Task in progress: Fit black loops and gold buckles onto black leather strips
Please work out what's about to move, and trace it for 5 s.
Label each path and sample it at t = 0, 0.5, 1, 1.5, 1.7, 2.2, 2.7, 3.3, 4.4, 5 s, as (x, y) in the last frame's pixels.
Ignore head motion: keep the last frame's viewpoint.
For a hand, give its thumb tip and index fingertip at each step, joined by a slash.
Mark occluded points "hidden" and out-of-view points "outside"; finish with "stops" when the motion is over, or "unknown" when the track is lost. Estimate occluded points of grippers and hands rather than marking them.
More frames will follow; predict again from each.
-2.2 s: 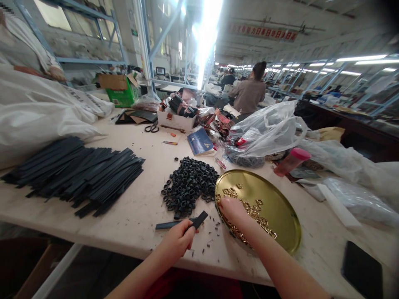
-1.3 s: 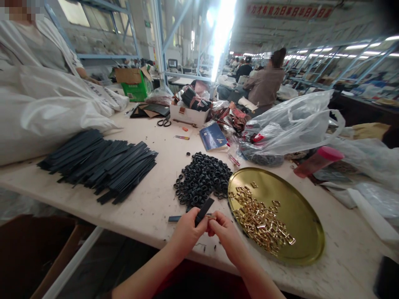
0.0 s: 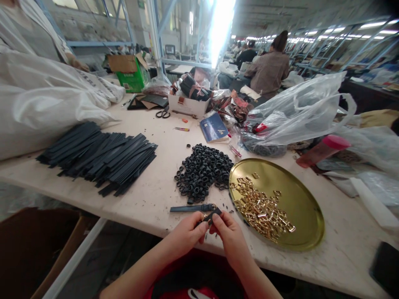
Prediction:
black leather strip: (207, 219) (208, 220) (208, 223) (208, 214) (206, 207) (202, 209) (204, 218) (198, 223) (202, 231) (186, 217)
gold buckle: (210, 223) (211, 224) (207, 221) (216, 211) (214, 209) (211, 213) (208, 219) (219, 216) hidden (212, 213)
small black loop: hidden hidden hidden hidden (219, 185) (209, 207) (217, 217) (208, 222) hidden (204, 213)
left hand: (208, 223)/(209, 230) (210, 224)/(209, 232) (210, 223)/(207, 236) (211, 220)/(209, 215) (206, 209)/(205, 213) (208, 211)/(206, 220) (206, 219)/(204, 212) (207, 229)/(208, 225) (207, 234)/(213, 220) (134, 163)/(136, 163)
right hand: (212, 216)/(210, 220) (216, 217)/(214, 224) (214, 223)/(212, 223) (220, 201)/(215, 212) (221, 188)/(221, 191) (211, 205)/(211, 205) (218, 209)/(211, 215) (212, 215)/(217, 220) (210, 224)/(206, 226) (208, 214)/(211, 207)

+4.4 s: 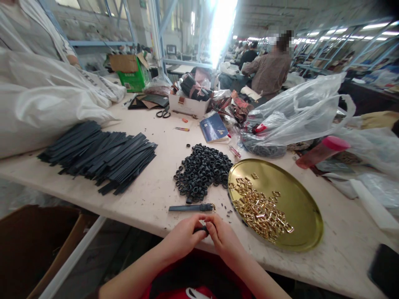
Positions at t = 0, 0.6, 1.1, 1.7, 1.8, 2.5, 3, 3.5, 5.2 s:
black leather strip: (201, 229) (187, 216) (173, 217) stops
black leather strip: hidden hidden (156, 170) (194, 239) (194, 239) (199, 228) (191, 227) (189, 228) (199, 196)
small black loop: hidden hidden hidden hidden hidden hidden (225, 185) (219, 195) hidden
left hand: (206, 233)/(212, 220) (135, 162)/(136, 162) (149, 176)/(154, 175) (204, 225)/(215, 230) (205, 222)/(216, 228) (189, 200)/(186, 200) (200, 210)/(198, 212) (199, 213)/(203, 212) (208, 200)/(204, 202)
right hand: (209, 223)/(205, 225) (207, 214)/(210, 206) (212, 211)/(216, 203) (210, 201)/(210, 206) (210, 200)/(210, 205) (211, 239)/(212, 237) (224, 186)/(225, 188) (220, 195)/(221, 197) (218, 192)/(217, 199)

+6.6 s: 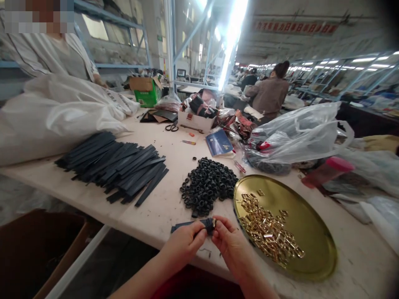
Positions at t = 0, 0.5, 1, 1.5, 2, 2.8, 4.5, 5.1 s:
black leather strip: (206, 226) (210, 232) (212, 238) (209, 221) (205, 214) (206, 218) (203, 231) (203, 243)
gold buckle: (214, 223) (209, 234) (210, 238) (220, 219) hidden hidden (204, 229) (208, 236)
small black loop: hidden hidden hidden (222, 198) (216, 208) (212, 216) (212, 232) (205, 242)
left hand: (206, 232)/(209, 240) (213, 237)/(210, 243) (215, 243)/(208, 251) (211, 225)/(211, 229) (206, 217)/(205, 225) (206, 220)/(206, 228) (200, 237)/(203, 228) (207, 242)/(201, 240)
right hand: (215, 224)/(214, 220) (216, 228)/(213, 235) (213, 237)/(216, 242) (223, 200)/(220, 203) (220, 206)/(215, 203) (215, 211)/(212, 209) unknown

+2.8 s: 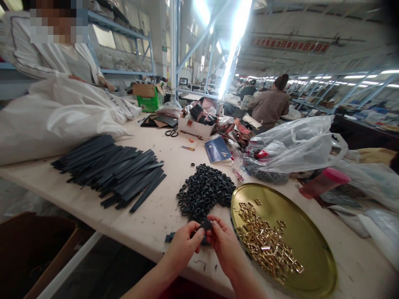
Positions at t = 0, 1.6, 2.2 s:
black leather strip: (203, 228) (200, 241) (199, 255)
gold buckle: hidden (200, 239) (205, 247)
small black loop: (209, 225) (208, 243) (201, 254)
left hand: (203, 229)/(203, 238) (196, 248)/(199, 238) (203, 253)/(197, 251)

